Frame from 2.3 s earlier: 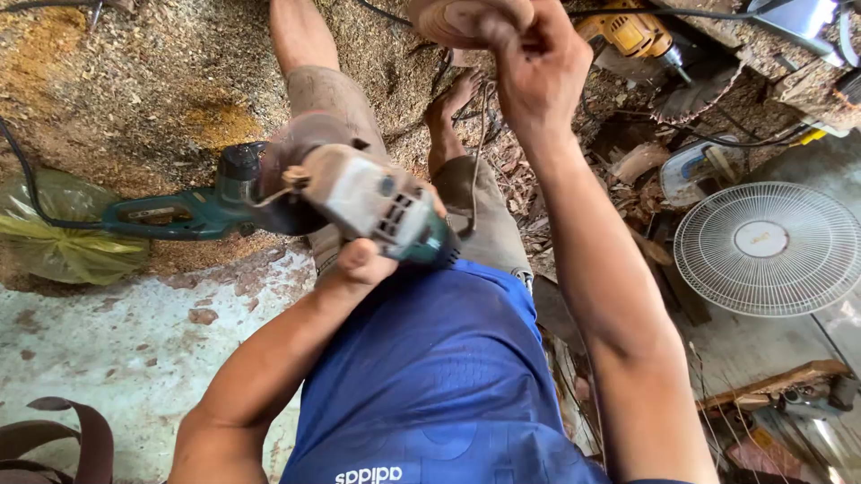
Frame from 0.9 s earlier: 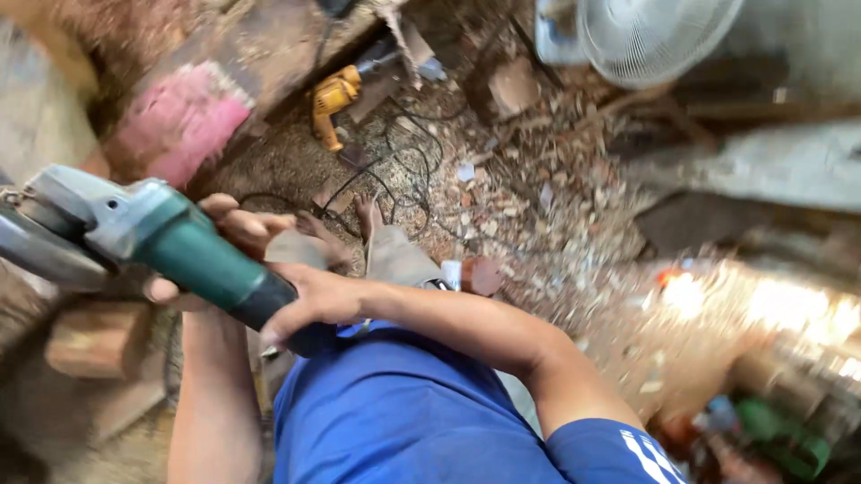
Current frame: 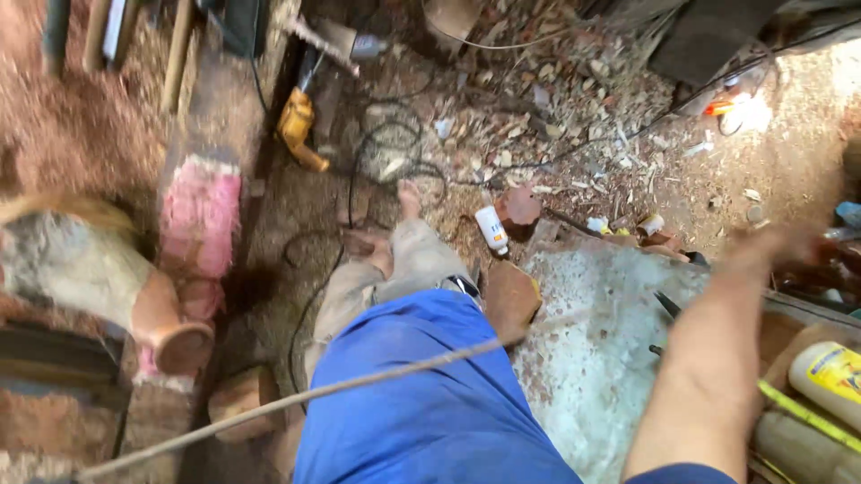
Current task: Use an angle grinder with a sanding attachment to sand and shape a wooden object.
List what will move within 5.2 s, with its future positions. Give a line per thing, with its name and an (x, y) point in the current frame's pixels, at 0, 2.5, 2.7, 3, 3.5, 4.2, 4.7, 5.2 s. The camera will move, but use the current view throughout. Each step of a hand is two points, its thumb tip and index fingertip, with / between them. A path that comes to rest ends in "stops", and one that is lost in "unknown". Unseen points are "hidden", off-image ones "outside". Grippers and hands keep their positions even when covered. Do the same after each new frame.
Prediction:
large green angle grinder with beige cord: hidden outside outside outside outside (238, 35) (47, 84) (219, 59)

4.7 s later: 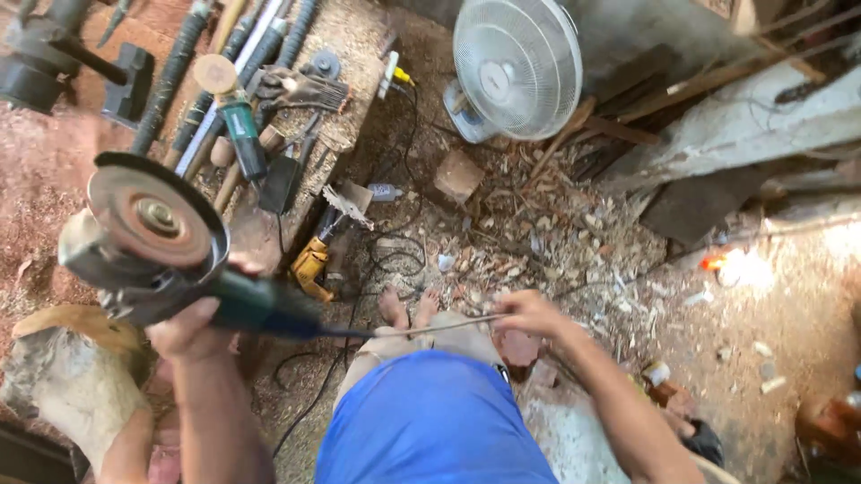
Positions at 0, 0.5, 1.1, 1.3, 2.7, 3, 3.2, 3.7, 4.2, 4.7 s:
large green angle grinder with beige cord: (188, 276) (315, 276) (358, 238) (353, 210) (330, 238) (320, 233) (315, 232) (298, 244) (328, 285) (387, 346)
left hand: (209, 308)/(206, 250) (327, 305)/(287, 257) (373, 273)/(359, 213) (361, 252)/(353, 201) (346, 250)/(333, 213) (329, 235)/(324, 204) (323, 230)/(316, 202) (300, 248)/(308, 217) (330, 302)/(317, 270) (361, 393)/(352, 360)
right hand: (495, 328)/(496, 320) (559, 302)/(570, 290) (415, 258)/(407, 246) (401, 230)/(395, 225) (450, 245)/(437, 232) (438, 291)/(424, 269) (423, 290)/(419, 261) (407, 335)/(398, 263) (407, 312)/(410, 272) (454, 357)/(435, 329)

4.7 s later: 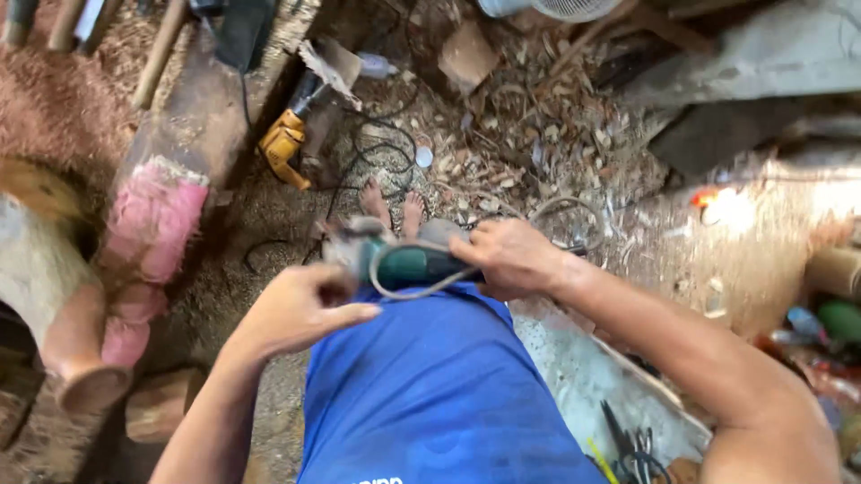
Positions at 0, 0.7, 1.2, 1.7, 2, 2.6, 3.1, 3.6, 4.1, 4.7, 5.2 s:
large green angle grinder with beige cord: (401, 258) (435, 267) (423, 296) (407, 274) (386, 264) (381, 274) (382, 249) (407, 259) (382, 264) (387, 271) (398, 273)
left hand: (379, 309)/(362, 272) (484, 258)/(441, 241) (462, 287)/(426, 270) (461, 267)/(424, 204) (439, 249)/(404, 202) (432, 250)/(422, 222) (430, 225)/(384, 209) (451, 237)/(437, 227) (431, 219)/(390, 220) (438, 268)/(402, 225) (431, 254)/(415, 230)
right hand: (476, 275)/(460, 244) (534, 197)/(467, 157) (535, 151)/(531, 155) (453, 217)/(424, 203) (437, 181)/(433, 183) (452, 175)/(470, 161) (457, 237)/(457, 241) (430, 179)/(427, 159) (464, 234)/(474, 230) (487, 230)/(490, 212) (405, 154)/(405, 140)

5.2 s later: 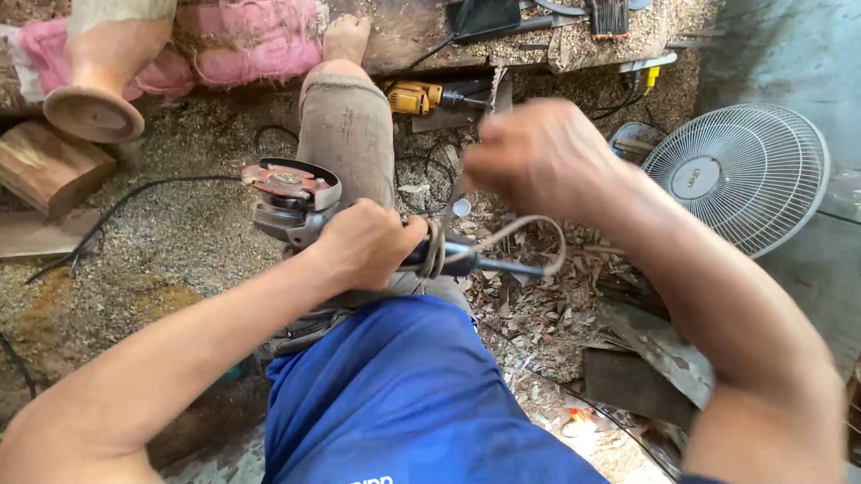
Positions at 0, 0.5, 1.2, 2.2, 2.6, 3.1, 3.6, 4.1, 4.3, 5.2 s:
large green angle grinder with beige cord: (357, 235) (354, 244) (347, 225) (361, 253) (377, 258) (378, 251) (380, 251) (375, 258) (378, 259) (390, 260)
left hand: (390, 252)/(402, 224) (371, 282)/(385, 252) (370, 267)/(386, 251) (419, 264)/(412, 250) (414, 285)/(409, 266) (374, 293)/(380, 274) (404, 293)/(397, 287) (368, 314)/(362, 304) (392, 324)/(388, 308) (400, 298)/(414, 234)
right hand: (473, 180)/(486, 172) (420, 279)/(409, 271) (417, 261)/(406, 257) (422, 285)/(419, 284) (426, 295)/(449, 243) (418, 278)/(422, 229) (435, 270)/(428, 233) (424, 282)/(420, 246) (431, 280)/(425, 247) (484, 276)/(476, 272)

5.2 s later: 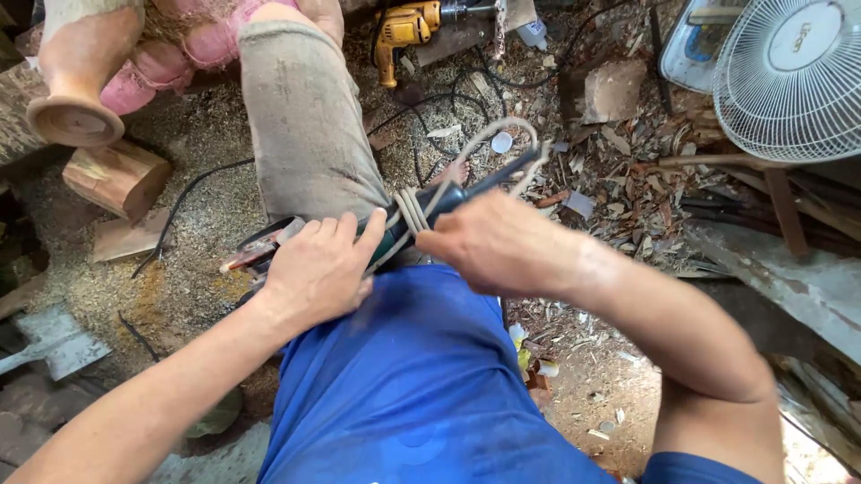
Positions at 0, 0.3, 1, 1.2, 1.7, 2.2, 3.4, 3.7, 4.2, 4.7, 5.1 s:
large green angle grinder with beige cord: (347, 246) (333, 250) (328, 214) (313, 188) (330, 226) (343, 269) (292, 158) (293, 183) (365, 244) (340, 177) (344, 197)
left hand: (374, 282)/(376, 212) (362, 254)/(368, 207) (342, 253)/(312, 190) (341, 209)/(313, 167) (366, 223)/(360, 207) (346, 288)/(359, 262) (321, 185)/(299, 118) (337, 195)/(333, 147) (367, 260)/(370, 229) (378, 214)/(347, 149) (364, 219)/(365, 179)
right hand: (453, 249)/(443, 246) (441, 229)/(459, 228) (431, 258)/(434, 260) (439, 303)/(430, 288) (391, 171)/(433, 132) (400, 231)/(386, 227) (438, 281)/(441, 267) (470, 240)/(457, 225) (422, 116)/(438, 107) (446, 282)/(453, 276) (499, 309)/(500, 289)

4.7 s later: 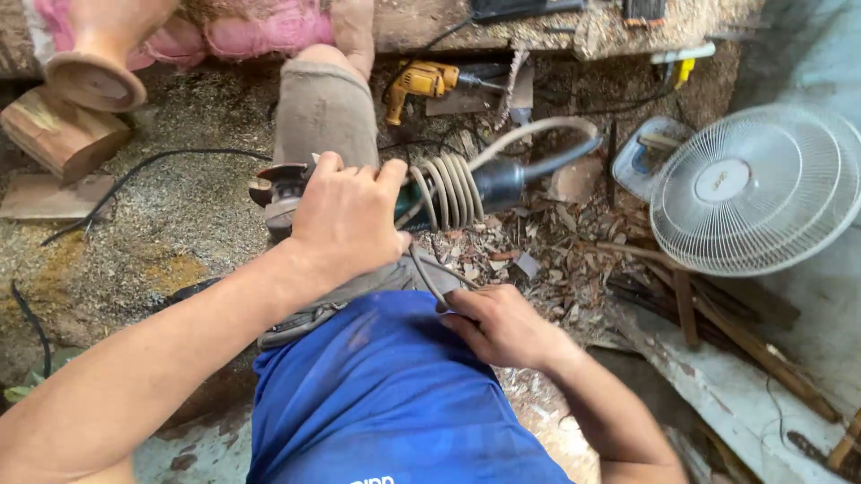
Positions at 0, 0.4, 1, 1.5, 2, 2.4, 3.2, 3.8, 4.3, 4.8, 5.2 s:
large green angle grinder with beige cord: (374, 199) (386, 221) (378, 268) (388, 184) (368, 253) (382, 230) (364, 250) (362, 254) (364, 243) (359, 240) (357, 249)
left hand: (407, 242)/(393, 178) (385, 243)/(394, 206) (368, 288)/(393, 247) (402, 218)/(390, 174) (367, 273)/(387, 237) (371, 284)/(387, 184) (379, 297)/(396, 234) (365, 263)/(356, 255) (360, 291)/(378, 266) (389, 240)/(365, 241) (381, 296)/(378, 260)
right hand: (447, 316)/(452, 311) (521, 350)/(524, 333) (423, 217)/(414, 210) (454, 298)/(462, 290) (428, 160)/(437, 154) (425, 256)/(412, 241) (417, 282)/(402, 263) (403, 284)/(403, 260) (424, 244)/(410, 238) (381, 285)/(389, 265) (378, 259)/(392, 229)

